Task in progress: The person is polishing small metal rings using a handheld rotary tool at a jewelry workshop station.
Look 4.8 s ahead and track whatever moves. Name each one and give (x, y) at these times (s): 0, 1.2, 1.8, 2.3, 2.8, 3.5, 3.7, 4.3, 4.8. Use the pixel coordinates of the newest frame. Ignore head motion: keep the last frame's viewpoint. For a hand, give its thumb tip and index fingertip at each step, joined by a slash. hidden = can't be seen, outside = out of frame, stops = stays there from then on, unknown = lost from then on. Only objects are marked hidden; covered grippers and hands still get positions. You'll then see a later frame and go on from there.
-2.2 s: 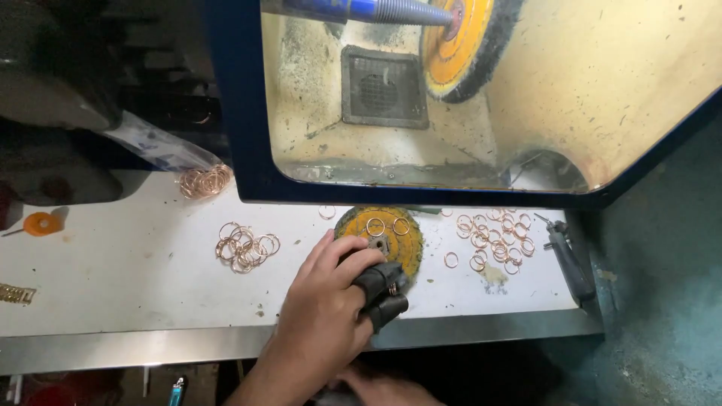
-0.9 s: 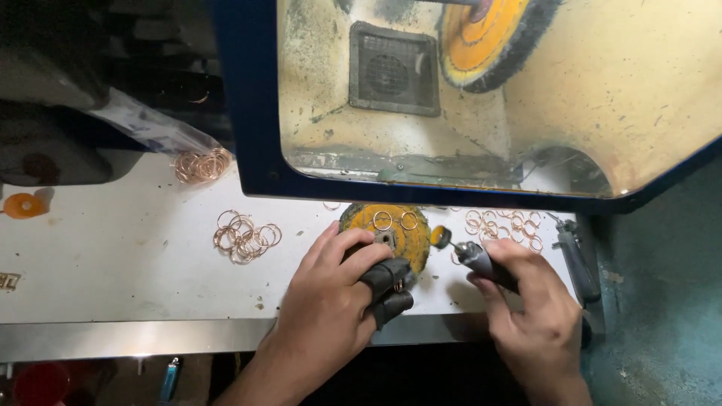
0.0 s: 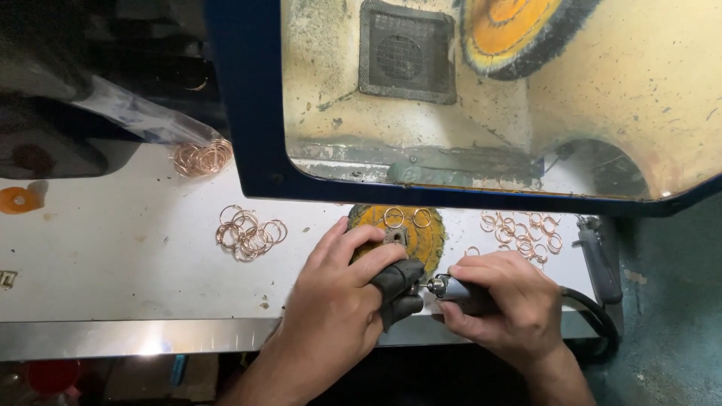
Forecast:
left hand: (387, 303)/(400, 281) (389, 302)/(397, 286) (386, 301)/(404, 279) (398, 297)/(411, 271) (404, 296)/(413, 270) (385, 302)/(406, 277) (397, 298)/(406, 281) (388, 299)/(408, 276) (399, 296)/(412, 271)

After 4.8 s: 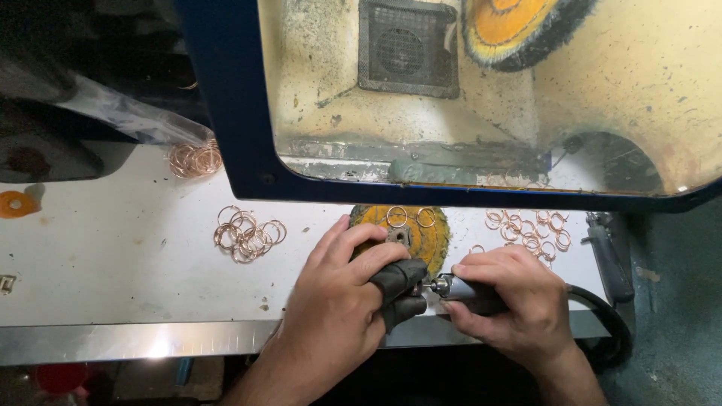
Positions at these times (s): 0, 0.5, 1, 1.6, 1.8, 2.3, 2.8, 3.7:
handheld rotary polishing tool: (468, 291) (468, 292) (467, 293) (502, 288) (523, 279) stops
small bunch of copper rings: (417, 289) (417, 289) (417, 291) hidden hidden hidden hidden (341, 208)
left hand: (403, 297)/(415, 272) (401, 300)/(413, 274) (386, 304)/(409, 277) (391, 306)/(393, 291) (396, 306)/(408, 287) (409, 307)/(392, 301) (351, 263)/(332, 225) (286, 210)/(296, 204)
right hand: (445, 303)/(457, 272) (443, 304)/(457, 273) (445, 303)/(459, 274) (462, 305)/(486, 272) (487, 286)/(530, 259) (486, 281)/(523, 258) (487, 281)/(522, 261) (493, 281)/(521, 258)

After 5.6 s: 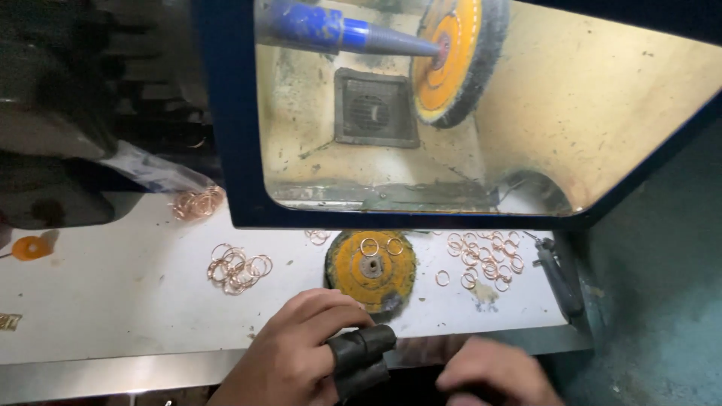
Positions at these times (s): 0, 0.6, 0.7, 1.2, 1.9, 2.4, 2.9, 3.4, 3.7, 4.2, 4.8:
small copper ring: hidden hidden hidden (497, 242) (387, 299) (385, 300) (385, 301) (384, 304) (382, 305) stops
left hand: (353, 356)/(363, 333) (362, 351)/(368, 327) (364, 352)/(367, 326) (364, 349)/(365, 332) (361, 344)/(359, 293) (358, 345)/(365, 290) (356, 341)/(365, 293) (345, 343)/(372, 298) (359, 343)/(373, 284) (367, 330)/(366, 301) (372, 321)/(372, 297)
right hand: (458, 393)/(450, 374) (473, 260)/(470, 246) (475, 259)/(475, 252) (497, 250)/(504, 242) (396, 300)/(397, 290) (389, 301)/(394, 291) (385, 296)/(385, 289) (390, 308)/(391, 298) (386, 310)/(392, 304) (384, 307)/(397, 310) (464, 272)/(467, 256)

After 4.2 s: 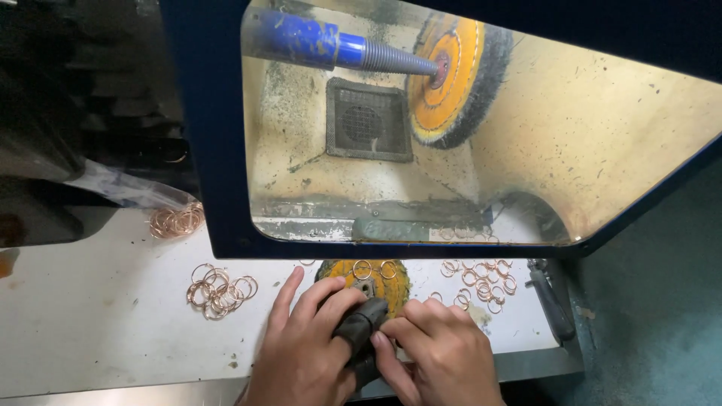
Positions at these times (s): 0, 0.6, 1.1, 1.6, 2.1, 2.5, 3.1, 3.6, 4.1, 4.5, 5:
small copper ring: hidden hidden hidden (400, 309) (382, 327) stops
left hand: (359, 359)/(359, 328) (365, 349)/(365, 323) (371, 345)/(360, 327) (360, 345)/(364, 321) (362, 343)/(359, 328) (353, 346)/(353, 335) (373, 343)/(360, 333) (356, 344)/(352, 342) stops
right hand: (378, 334)/(391, 337) (460, 296)/(463, 279) (463, 244)/(450, 233) (408, 306)/(403, 296) (387, 323)/(386, 316) (382, 323)/(396, 315) (384, 330)/(391, 318) (383, 328)/(389, 340) (389, 327)/(392, 318) (395, 325)/(388, 321) (401, 357)/(402, 330)

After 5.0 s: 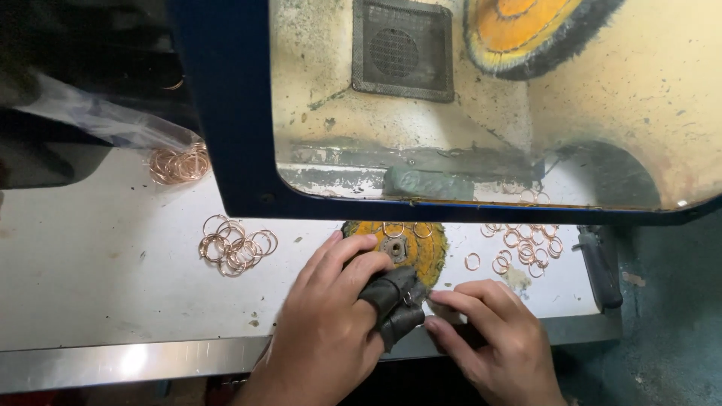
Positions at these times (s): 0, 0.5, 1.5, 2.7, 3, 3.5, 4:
small copper ring: (418, 294) (417, 299) (411, 299) (426, 240) (393, 229) (386, 230) (386, 230)
left hand: (388, 313)/(383, 304) (391, 312)/(388, 298) (382, 316)/(379, 311) (379, 315)/(378, 313) (374, 321)/(377, 314) (399, 315)/(391, 306) (410, 314)/(397, 290)
right hand: (434, 322)/(437, 294) (425, 305)/(432, 300) (426, 312)/(443, 306) (441, 248)/(454, 242) (416, 237)/(433, 227) (502, 246)/(510, 228) (478, 277)/(481, 269)

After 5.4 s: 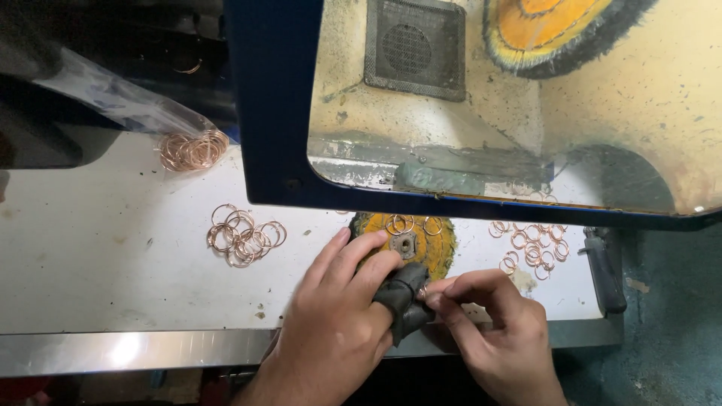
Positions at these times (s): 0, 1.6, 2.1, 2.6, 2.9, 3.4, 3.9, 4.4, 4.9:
handheld rotary polishing tool: hidden hidden hidden hidden (507, 322) (482, 239) (496, 303) (480, 303) (469, 299)
left hand: (395, 320)/(382, 316) (404, 310)/(397, 297) (394, 316)/(391, 311) (402, 312)/(390, 302) (405, 313)/(391, 297) (407, 312)/(397, 292) (395, 312)/(398, 298) (387, 312)/(393, 299) (396, 307)/(406, 291)
right hand: (441, 300)/(457, 297) (482, 333)/(485, 332) unknown

